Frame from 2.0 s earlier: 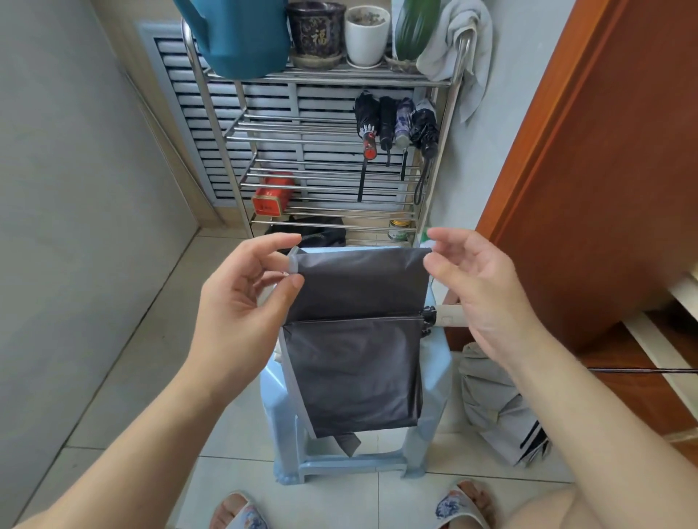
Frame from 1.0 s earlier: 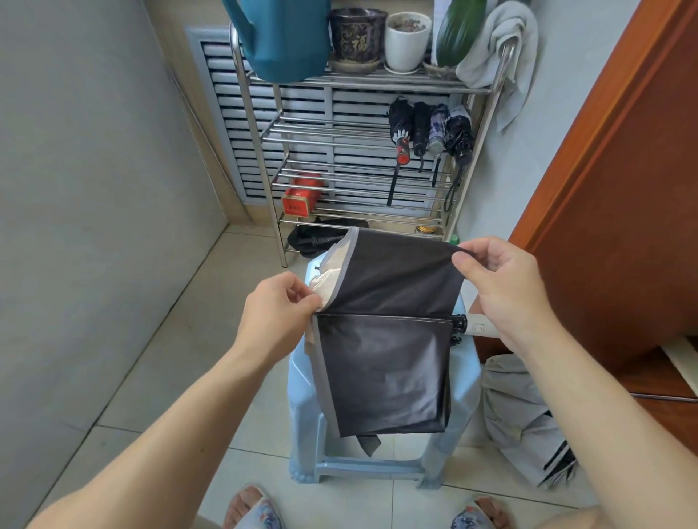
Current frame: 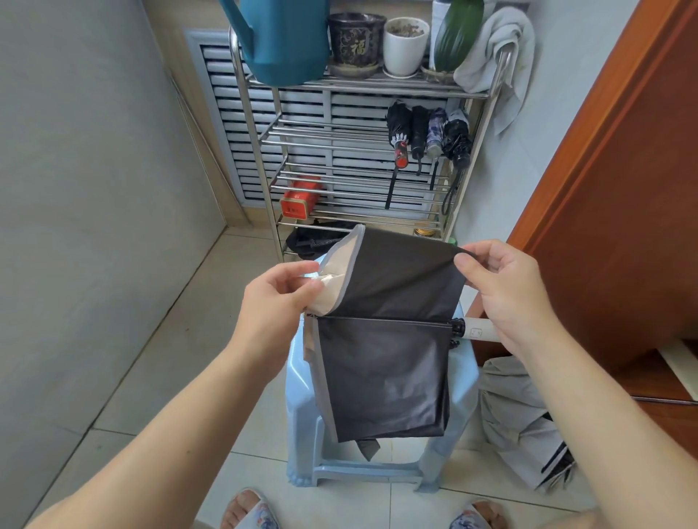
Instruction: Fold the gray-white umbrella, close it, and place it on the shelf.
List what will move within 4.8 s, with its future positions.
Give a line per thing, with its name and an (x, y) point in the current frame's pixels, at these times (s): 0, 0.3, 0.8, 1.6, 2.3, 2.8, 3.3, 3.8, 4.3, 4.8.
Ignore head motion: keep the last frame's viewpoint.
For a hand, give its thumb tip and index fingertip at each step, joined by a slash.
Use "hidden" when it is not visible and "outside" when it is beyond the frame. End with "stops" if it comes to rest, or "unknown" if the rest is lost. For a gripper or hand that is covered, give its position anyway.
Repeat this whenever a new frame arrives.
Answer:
gray-white folding umbrella: (386, 323) (386, 322) (385, 320) (382, 342) (382, 346) (381, 318) (379, 330) (376, 330) (386, 334) (390, 335)
left hand: (319, 284)/(319, 268) (307, 286)/(311, 276) (301, 278)/(308, 281) (312, 346)/(305, 345) (331, 323)/(319, 287) (316, 322)/(313, 264) (268, 325)/(285, 307) (346, 334)/(342, 352) (367, 301)/(334, 226) (343, 318)/(334, 229)
right hand: (455, 257)/(455, 253) (455, 258)/(457, 253) (456, 256)/(456, 252) (457, 357)/(454, 357) (449, 345)/(439, 349) (491, 306)/(485, 304) (459, 304)/(453, 313) (450, 325)/(435, 297) (427, 316)/(423, 261) (451, 287)/(447, 274)

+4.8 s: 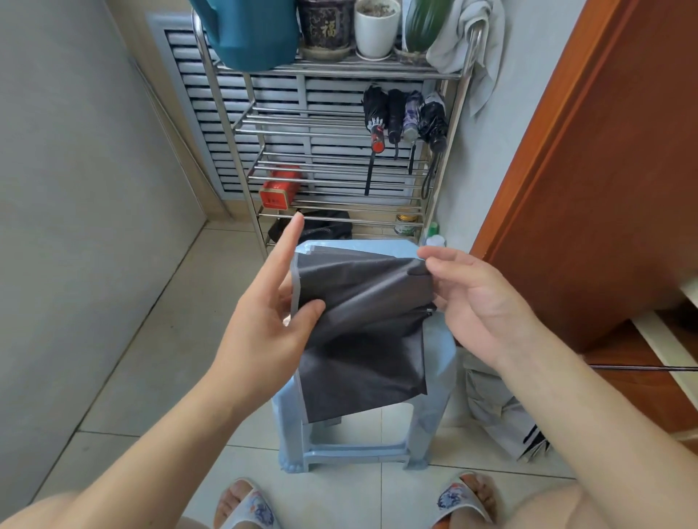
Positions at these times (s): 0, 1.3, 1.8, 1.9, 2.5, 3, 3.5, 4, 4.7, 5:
left hand: (316, 303)/(298, 212) (314, 291)/(316, 249) (231, 263)/(243, 256) (245, 294)/(254, 291) (290, 288)/(287, 298) (299, 292)/(290, 265) (279, 282)/(279, 274) (267, 272)/(260, 295) (340, 376)/(312, 377) (311, 383)/(275, 390)
right hand: (423, 267)/(418, 254) (427, 264)/(426, 249) (436, 271)/(432, 262) (436, 268)/(430, 261) (433, 246)/(431, 241) (434, 234)/(429, 231) (437, 232)/(432, 230) (441, 237)/(434, 234) (428, 329)/(422, 329) (415, 374)/(413, 372)

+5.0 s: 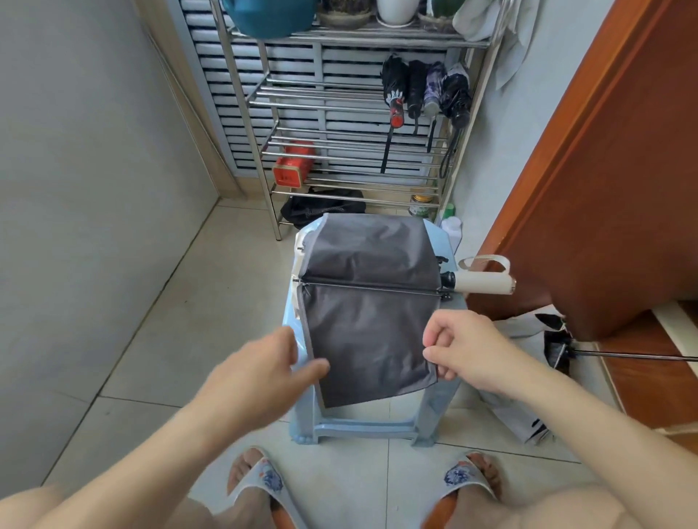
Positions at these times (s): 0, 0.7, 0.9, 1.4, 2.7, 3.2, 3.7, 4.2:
gray-white folding umbrella: (371, 292) (373, 287) (373, 286) (373, 285) (363, 286) (366, 276) (368, 271) (368, 271)
left hand: (326, 358)/(290, 362) (310, 294)/(288, 280) (308, 297)/(288, 281) (305, 299)/(289, 285) (286, 250)/(288, 250) (293, 264)/(297, 245) (300, 229)/(294, 257) (301, 235)/(309, 240)
right hand: (430, 353)/(428, 351) (417, 234)/(423, 222) (421, 250)/(425, 243) (460, 320)/(442, 332) (454, 291)/(450, 266) (429, 246)/(433, 216) (409, 221)/(419, 200) (428, 223)/(419, 227)

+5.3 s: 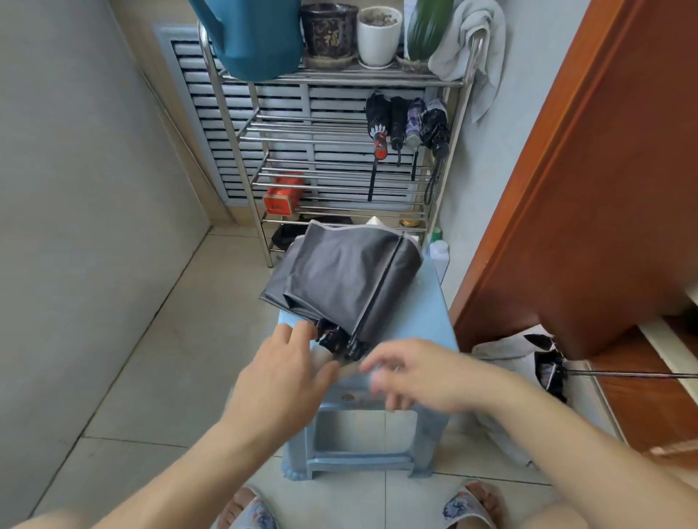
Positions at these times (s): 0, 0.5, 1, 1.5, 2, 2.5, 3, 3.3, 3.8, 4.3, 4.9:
gray-white folding umbrella: (351, 286) (366, 297) (371, 329) (366, 327) (356, 346) (362, 349) (351, 304) (365, 290) (364, 308) (358, 331) (245, 141)
left hand: (334, 357)/(316, 338) (309, 364)/(304, 351) (265, 378)/(280, 357) (263, 374)/(279, 355) (267, 364)/(272, 349) (244, 351)/(248, 331) (254, 323)/(250, 309) (287, 336)/(277, 324) (286, 344)/(280, 346) (280, 359)/(262, 350) (173, 247)/(163, 230)
right hand: (373, 377)/(361, 373) (419, 286)/(408, 268) (370, 249)/(380, 250) (336, 238)/(337, 233) (454, 431)/(422, 425) (470, 414)/(451, 408) (449, 393)/(437, 390) (458, 369)/(459, 364) (458, 368)/(453, 339) (476, 306)/(469, 287) (495, 262)/(499, 251)

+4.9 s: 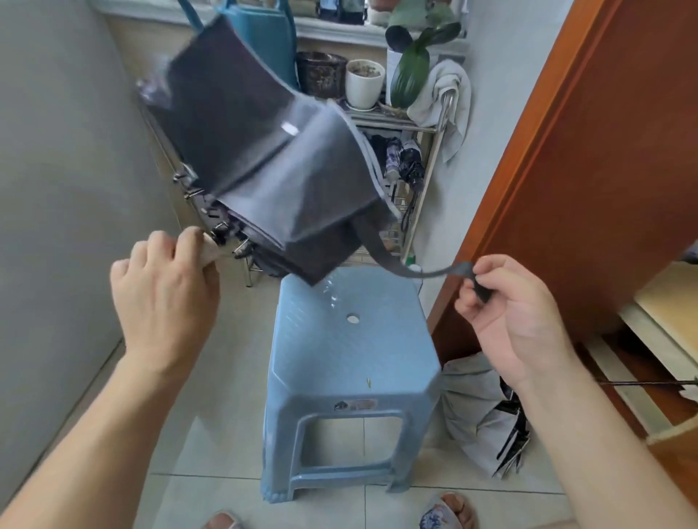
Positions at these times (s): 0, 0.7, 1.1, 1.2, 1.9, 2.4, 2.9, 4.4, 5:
gray-white folding umbrella: (273, 175) (368, 336) (373, 356) (371, 357) (298, 221) (371, 338) (370, 328) (372, 329) (376, 330)
left hand: (191, 262)/(184, 246) (270, 366)/(274, 348) (293, 378)/(277, 369) (285, 378)/(272, 365) (181, 284)/(188, 266) (285, 367)/(280, 358) (273, 370)/(269, 352) (330, 376)/(326, 377) (335, 380)/(331, 383)
right hand: (474, 281)/(477, 271) (539, 241)/(546, 185) (453, 178)/(450, 125) (447, 173)/(440, 123) (440, 141)/(443, 107) (419, 201)/(412, 196) (404, 247)/(399, 244) (436, 374)/(438, 373) (425, 392)/(426, 391)

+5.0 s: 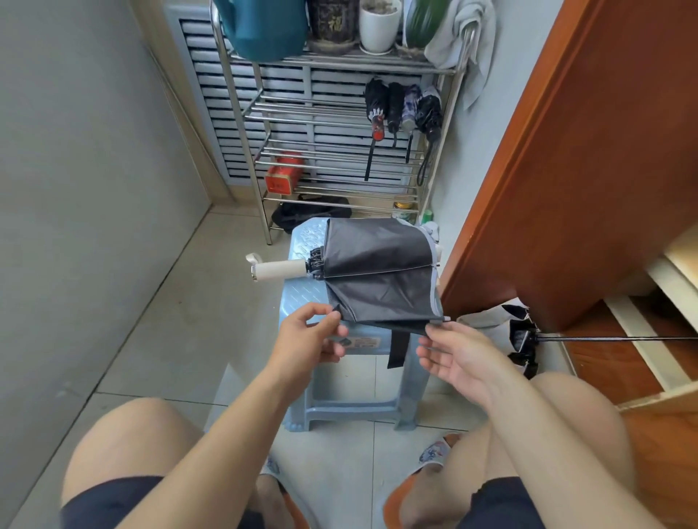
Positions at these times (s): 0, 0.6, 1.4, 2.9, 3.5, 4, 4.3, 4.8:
gray-white folding umbrella: (377, 272) (377, 271) (376, 274) (378, 280) (378, 282) (380, 282) (380, 281) (373, 298)
left hand: (337, 316)/(333, 318) (337, 316)/(338, 310) (342, 318)/(336, 320) (337, 328)/(325, 336) (294, 279)/(289, 256) (294, 295)/(284, 281) (293, 296)/(282, 293) (307, 312)/(287, 310)
right hand: (422, 330)/(424, 329) (431, 317)/(431, 314) (429, 334)/(427, 333) (432, 336)/(437, 329) (391, 368)/(399, 361) (406, 364)/(408, 355) (443, 322)/(433, 321) (409, 299)/(405, 297)

